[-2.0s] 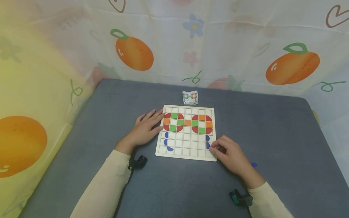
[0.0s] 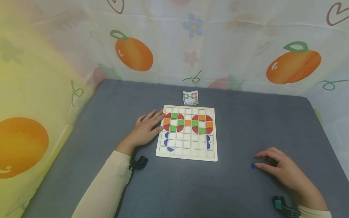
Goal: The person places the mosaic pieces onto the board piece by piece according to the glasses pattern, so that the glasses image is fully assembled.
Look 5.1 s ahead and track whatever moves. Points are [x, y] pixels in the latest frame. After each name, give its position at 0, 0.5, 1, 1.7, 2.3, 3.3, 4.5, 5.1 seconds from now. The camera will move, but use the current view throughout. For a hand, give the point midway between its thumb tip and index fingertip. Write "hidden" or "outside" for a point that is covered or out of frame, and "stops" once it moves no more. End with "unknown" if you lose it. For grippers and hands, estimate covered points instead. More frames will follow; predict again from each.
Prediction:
blue semicircle mosaic piece: [253, 165] [254, 164] [241, 155] [220, 150] [210, 144] [204, 150] [203, 150] hidden
right hand: [251, 160] [250, 164] [234, 155] [214, 151] [206, 147] [199, 152] stops

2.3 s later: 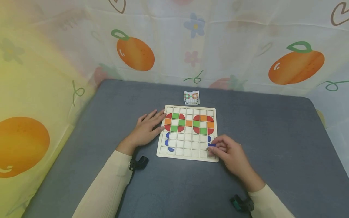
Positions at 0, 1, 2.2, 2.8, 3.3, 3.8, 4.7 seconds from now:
blue semicircle mosaic piece: [212, 145] [205, 151] [205, 151] hidden hidden hidden [206, 148]
right hand: [207, 148] [200, 153] [200, 153] [201, 152] [201, 151] [200, 151] [210, 140]

